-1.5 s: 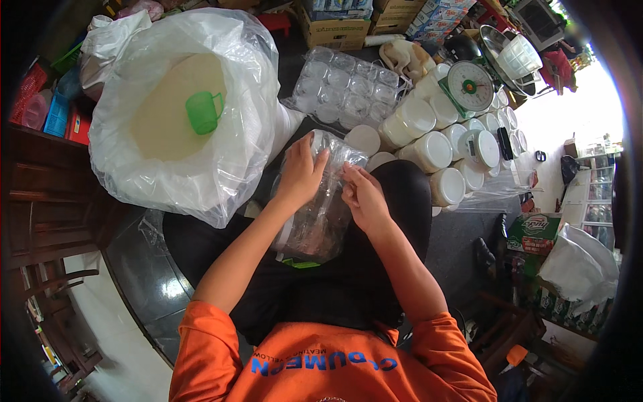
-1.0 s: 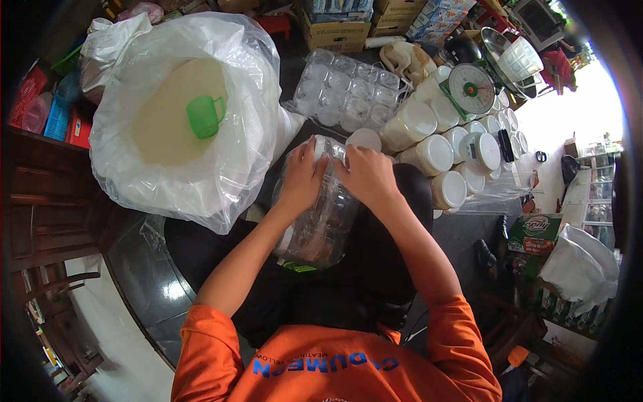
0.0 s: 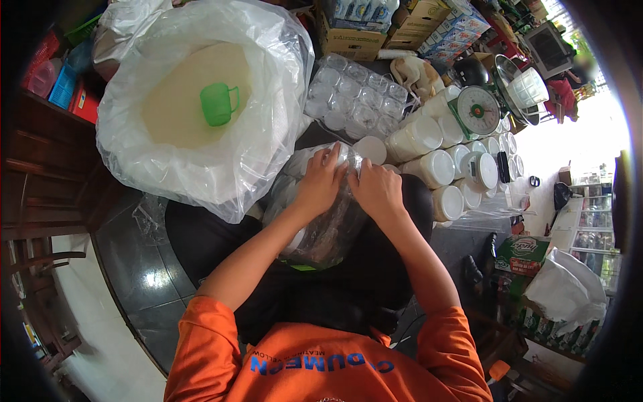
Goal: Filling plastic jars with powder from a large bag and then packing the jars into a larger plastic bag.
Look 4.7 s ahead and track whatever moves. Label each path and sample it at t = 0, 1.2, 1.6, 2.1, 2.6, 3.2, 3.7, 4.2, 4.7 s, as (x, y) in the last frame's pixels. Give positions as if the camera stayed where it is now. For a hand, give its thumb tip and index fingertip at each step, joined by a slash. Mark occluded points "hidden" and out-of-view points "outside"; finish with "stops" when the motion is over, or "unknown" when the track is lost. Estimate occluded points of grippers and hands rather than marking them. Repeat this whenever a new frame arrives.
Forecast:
plastic-wrapped pack of empty clear jars: (318, 209) (319, 207) (317, 211) (318, 208) (314, 207) (315, 198) (325, 195) (323, 187) (331, 188)
left hand: (346, 167)/(338, 143) (337, 162)/(325, 140) (345, 169)/(332, 146) (339, 154)/(326, 139) (331, 171)/(312, 151) (332, 159)/(315, 145) (351, 174)/(315, 140) (348, 157)/(309, 132) (354, 151)/(317, 132)
right hand: (353, 172)/(367, 174) (347, 174)/(348, 189) (353, 178)/(356, 191) (349, 210)/(353, 217) (316, 237)/(330, 241) (320, 249)/(326, 249) (309, 240)/(331, 226) (318, 231)/(326, 231) (328, 243)/(332, 239)

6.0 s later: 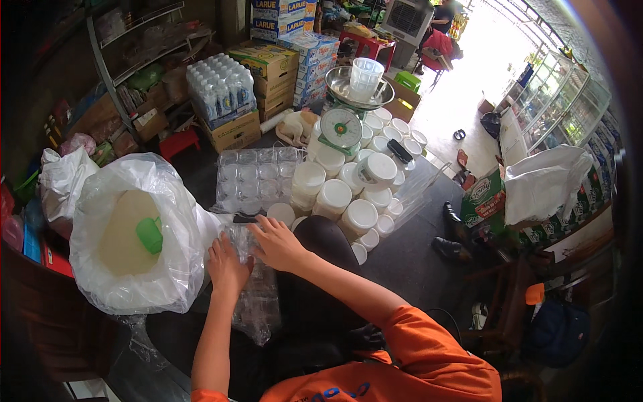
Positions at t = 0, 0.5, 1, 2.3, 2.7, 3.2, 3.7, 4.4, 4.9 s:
left hand: (251, 260)/(221, 233) (235, 260)/(219, 233) (230, 247)/(226, 242) (232, 254)/(223, 245) (236, 260)/(226, 230) (232, 248)/(223, 232) (230, 247)/(222, 232) (240, 244)/(229, 229) (236, 241)/(229, 231)
right hand: (256, 248)/(251, 225) (254, 257)/(242, 228) (252, 247)/(248, 226) (252, 252)/(248, 228) (253, 249)/(245, 231) (253, 241)/(255, 231) (258, 238)/(263, 230) (260, 237)/(265, 230) (265, 242)/(267, 234)

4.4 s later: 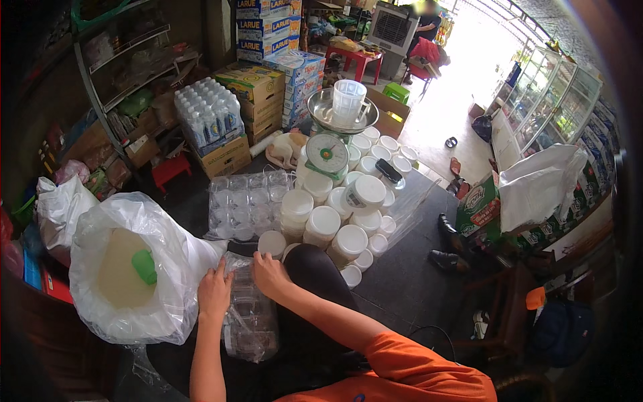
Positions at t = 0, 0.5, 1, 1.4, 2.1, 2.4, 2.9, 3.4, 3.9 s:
left hand: (232, 274)/(222, 259) (228, 270)/(221, 261) (229, 272)/(222, 261) (232, 271)/(223, 262) (232, 275)/(222, 260) (235, 269)/(219, 261) (247, 265)/(236, 264) (242, 254)/(235, 260) (231, 240)/(226, 256)

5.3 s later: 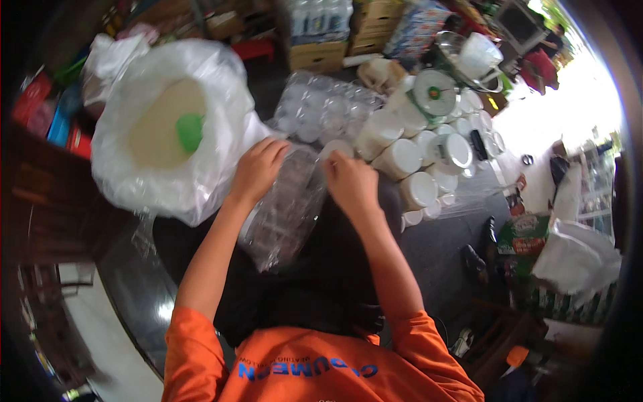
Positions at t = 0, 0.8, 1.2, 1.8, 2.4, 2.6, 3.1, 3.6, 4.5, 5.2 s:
left hand: (283, 150)/(284, 146) (264, 184)/(254, 175) (260, 171)/(258, 174) (289, 166)/(281, 189) (286, 183)/(289, 202) (283, 189)/(288, 207) (271, 182)/(260, 184) (284, 159)/(276, 174) (280, 172)/(277, 190) (265, 160)/(258, 155)
right hand: (325, 164)/(334, 164) (340, 157)/(343, 153) (291, 160)/(291, 134) (285, 145)/(299, 155) (312, 129)/(317, 133) (320, 127)/(323, 132) (297, 127)/(309, 128) (267, 127)/(284, 141) (270, 102)/(282, 114) (273, 175)/(279, 150)

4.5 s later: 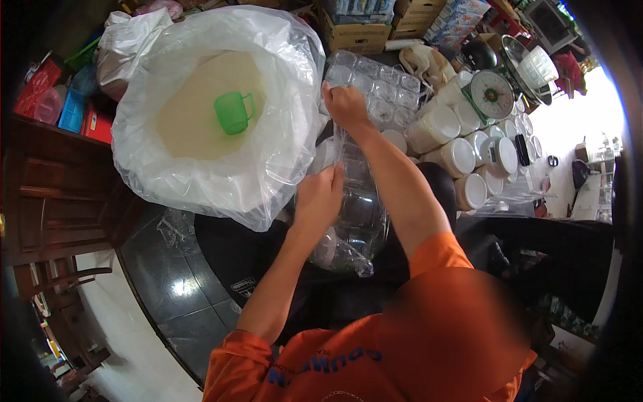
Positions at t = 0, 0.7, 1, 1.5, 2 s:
left hand: (340, 165)/(333, 183) (314, 146)/(305, 140) (314, 146)/(303, 136) (322, 155)/(306, 138) (316, 158)/(307, 145)
right hand: (323, 85)/(334, 98) (329, 166)/(338, 139) (320, 180)/(331, 141) (337, 220)/(331, 183) (348, 215)/(334, 181)

